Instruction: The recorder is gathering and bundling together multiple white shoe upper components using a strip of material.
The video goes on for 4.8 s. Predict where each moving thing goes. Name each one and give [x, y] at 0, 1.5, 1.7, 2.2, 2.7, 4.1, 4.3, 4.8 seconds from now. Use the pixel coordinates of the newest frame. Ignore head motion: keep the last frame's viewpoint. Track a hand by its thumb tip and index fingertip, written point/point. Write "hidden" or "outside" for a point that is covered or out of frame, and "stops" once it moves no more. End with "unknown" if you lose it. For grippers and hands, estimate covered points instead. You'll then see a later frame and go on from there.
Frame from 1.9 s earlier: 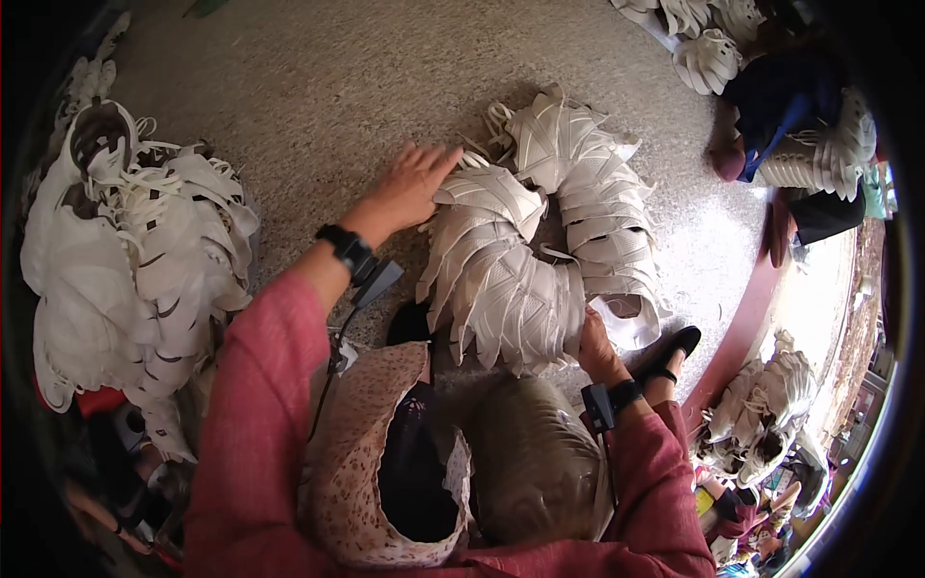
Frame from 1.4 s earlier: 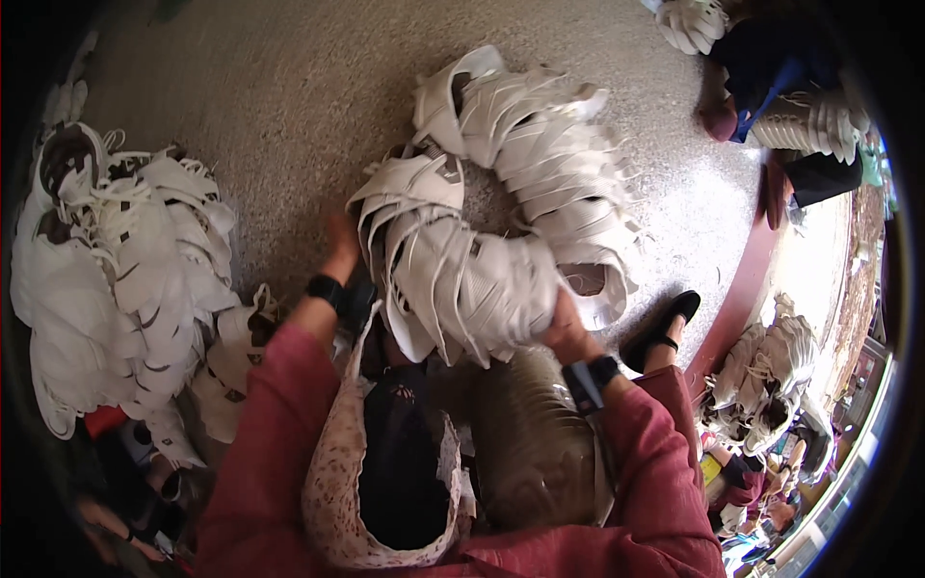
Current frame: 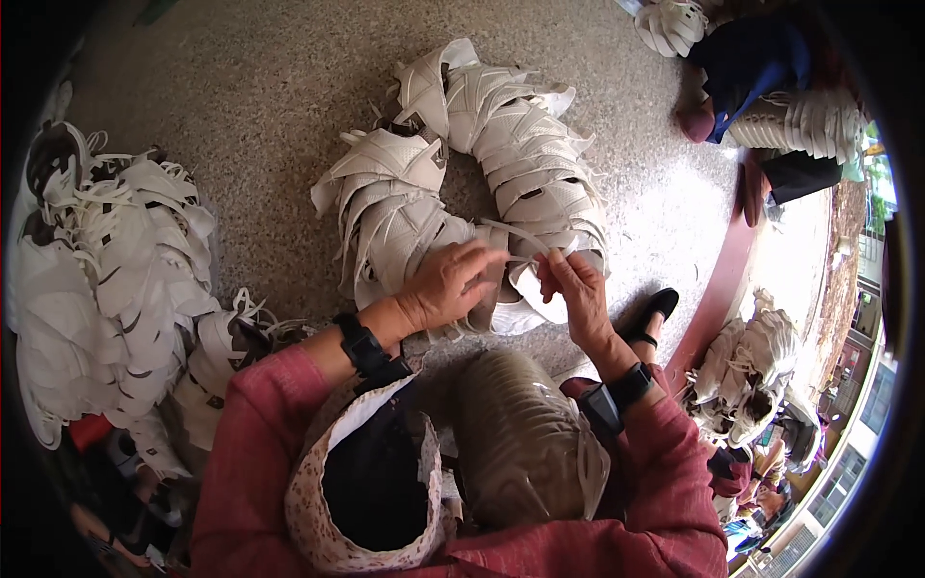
white tying strip: [520, 240] [530, 265] [507, 224] [494, 209] [478, 202] [512, 246] [508, 244] [501, 220]
left hand: [490, 291]/[509, 253] [522, 256]/[516, 258] [521, 266]/[524, 266] [507, 212]/[519, 212] [493, 205]/[503, 196] [507, 227]/[501, 228] [499, 209]/[491, 216] [496, 200]/[505, 209]
right hand: [557, 254]/[539, 263] [555, 277]/[550, 276] [536, 202]/[522, 201] [502, 263]/[509, 241] [501, 245]/[512, 242] [530, 254]/[529, 248] [526, 282]/[529, 281] [521, 235]/[512, 250]

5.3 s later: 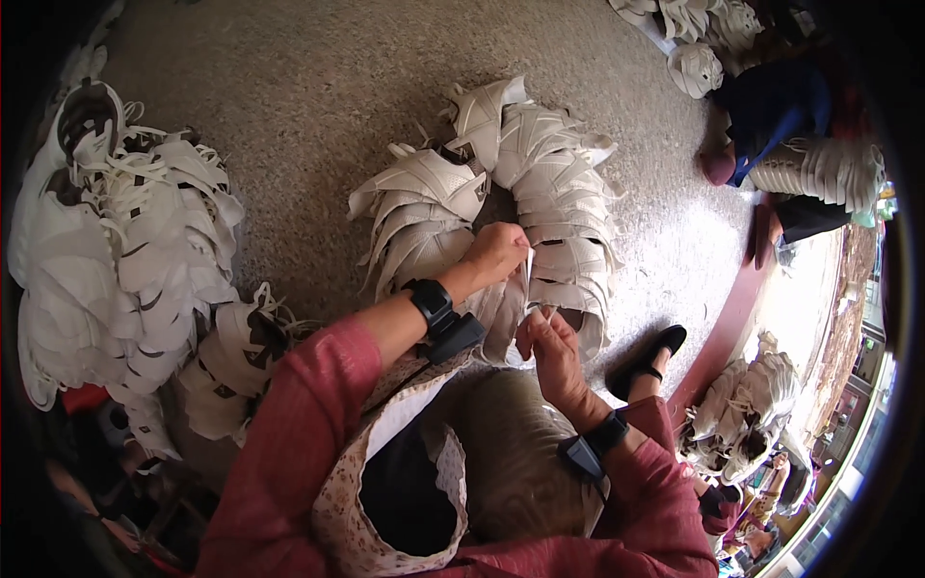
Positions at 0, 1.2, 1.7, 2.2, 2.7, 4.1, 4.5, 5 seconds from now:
nested stack of white shoe uppers: [426, 238] [444, 306] [439, 307] [443, 307] [440, 302] outside [264, 442] [256, 402]
nested stack of white shoe uppers: [556, 185] [545, 189] [550, 194] [555, 194] [552, 197] [520, 296] [231, 338] [223, 348]
white tying strip: [528, 282] [543, 290] [543, 303] [547, 311] hidden hidden hidden hidden
left hand: [526, 244]/[526, 247] [433, 189]/[426, 184] [436, 204]/[436, 211] [437, 210]/[455, 189] [429, 185]/[419, 179] unknown
right hand: [543, 315]/[537, 336] [536, 290]/[511, 296] [517, 312]/[509, 313] [518, 318]/[512, 310] [530, 316]/[516, 329] [666, 505]/[668, 495] [667, 506]/[671, 492] [666, 498]/[671, 484]

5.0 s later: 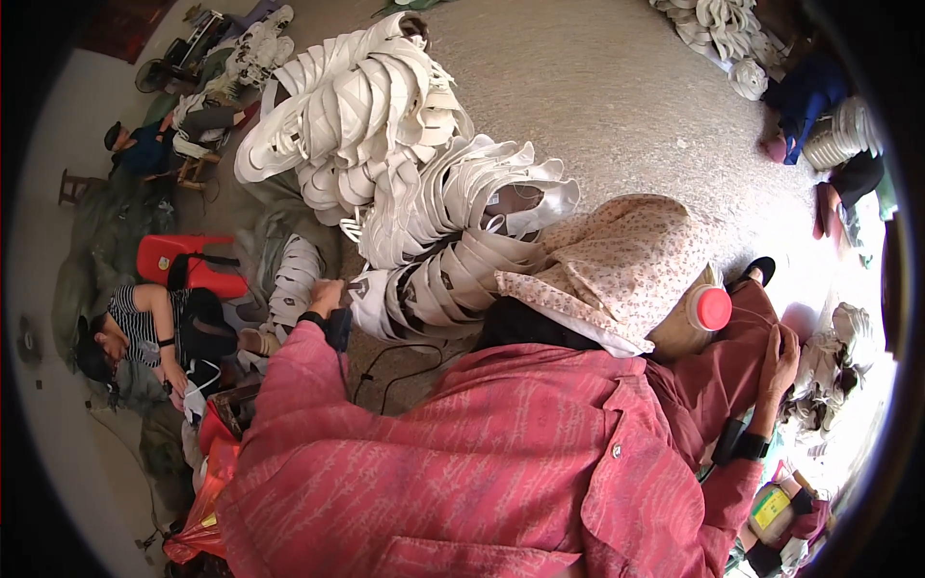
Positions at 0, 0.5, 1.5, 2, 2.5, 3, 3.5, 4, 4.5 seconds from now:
nested stack of white shoe uppers: [437, 286] [435, 274] [453, 277] [464, 281] [437, 290] [447, 287] [430, 288] [440, 293] [445, 288]
left hand: [344, 283]/[337, 281] [517, 283]/[537, 265] [441, 266]/[434, 238] [375, 291]/[372, 285] [351, 286]/[378, 280] [381, 298]/[403, 292] [392, 307]/[401, 287] [373, 331]/[382, 311] [414, 330]/[414, 323]
right hand: [779, 330]/[780, 328] [781, 334]/[782, 331] [782, 342]/[785, 331] [630, 267]/[619, 241] [462, 282]/[471, 272] [434, 292]/[443, 290] [436, 280]/[436, 281] [441, 295]/[447, 292] [422, 287]/[422, 286]

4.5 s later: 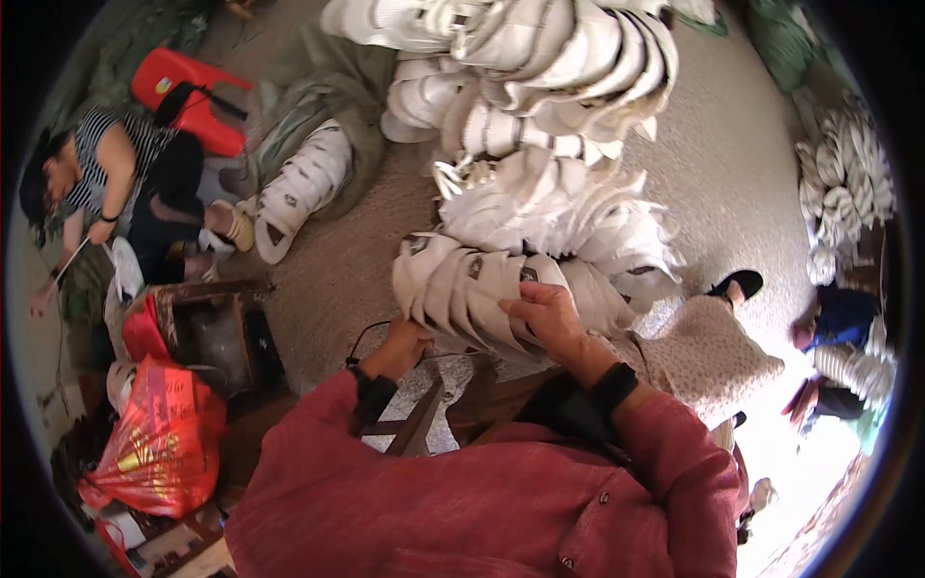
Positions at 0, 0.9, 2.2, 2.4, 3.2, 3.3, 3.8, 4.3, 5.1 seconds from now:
nested stack of white shoe uppers: [499, 296] [516, 291] [534, 317] [557, 319] [563, 312] [572, 311] stops
nested stack of white shoe uppers: [556, 214] [556, 214] [603, 205] [611, 208] [629, 211] [640, 212] [650, 209] stops
white tying strip: hidden hidden [591, 274] [604, 271] [621, 263] [631, 274] [618, 260] [622, 246] [618, 258]
left hand: [435, 319]/[435, 306] [524, 329]/[516, 327] [591, 285]/[586, 272] [595, 282]/[592, 271] [637, 261]/[618, 267] [641, 258]/[622, 263] [647, 248]/[633, 264] [648, 225]/[636, 242] [604, 270]/[594, 266]
right hand: [501, 307]/[496, 301] [609, 273]/[607, 269] [590, 262]/[595, 271] [621, 260]/[622, 271] [621, 268]/[621, 267] [623, 266]/[628, 260] [595, 268]/[598, 272] [606, 252]/[616, 242] [626, 258]/[619, 260]

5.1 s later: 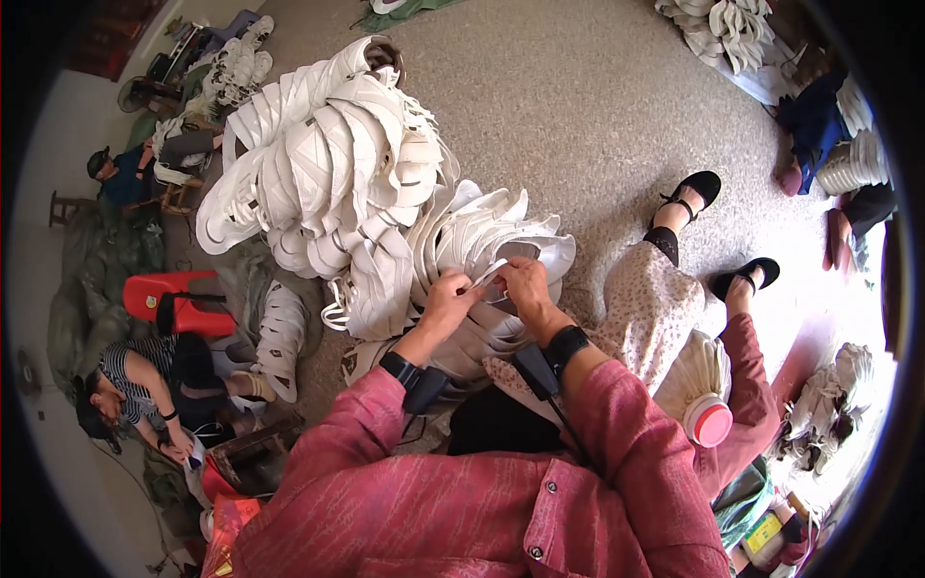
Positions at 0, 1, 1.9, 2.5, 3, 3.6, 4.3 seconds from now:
nested stack of white shoe uppers: [441, 243] [444, 242] [445, 225] [444, 229] [444, 229] [444, 229] [452, 217]
white tying strip: [488, 275] [510, 245] [560, 238] [527, 226] [521, 254] [536, 243] [501, 251]
left hand: [480, 293]/[468, 296] [500, 278]/[500, 254] [486, 272]/[491, 270] [524, 232]/[519, 243] [525, 222]/[529, 244] [522, 258]/[525, 239] [481, 239]/[494, 220]
right hand: [498, 269]/[493, 275] [513, 225]/[508, 243] [619, 204]/[606, 214] [537, 211]/[528, 225] [516, 250]/[511, 254] [512, 253]/[505, 259] [517, 226]/[513, 241]

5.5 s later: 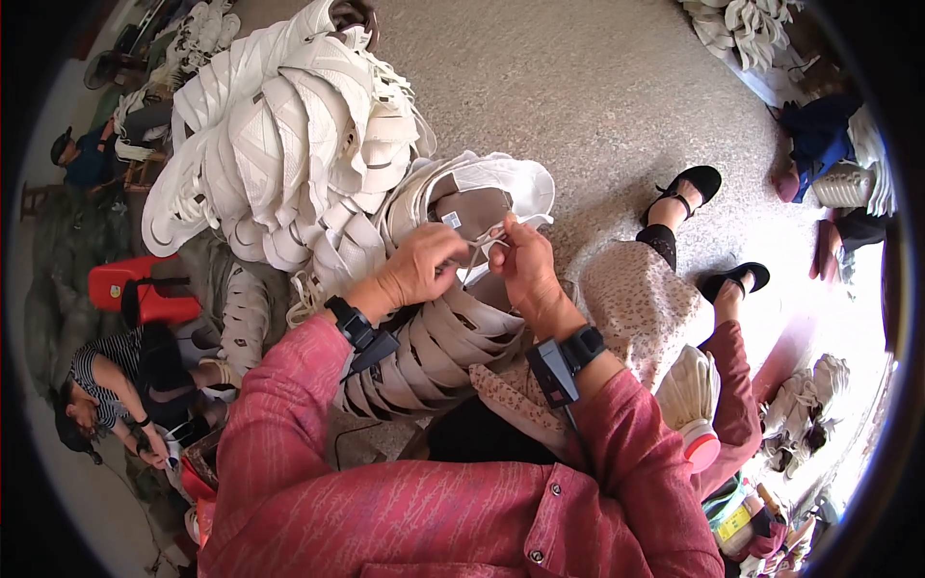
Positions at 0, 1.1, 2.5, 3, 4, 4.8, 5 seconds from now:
white tying strip: [488, 241] [471, 254] [493, 235] [481, 229] [481, 243] [476, 250] [471, 254]
left hand: [454, 263]/[466, 255] [473, 217]/[466, 222] [485, 251]/[483, 261] [484, 235]/[492, 233] [459, 265]/[474, 252] [467, 263]/[466, 258] [466, 262]/[471, 254]
right hand: [508, 214]/[503, 229] [471, 293]/[470, 311] [544, 217]/[535, 217] [465, 260]/[459, 262] [470, 262]/[471, 266] [462, 272]/[463, 267] [463, 269]/[465, 261]

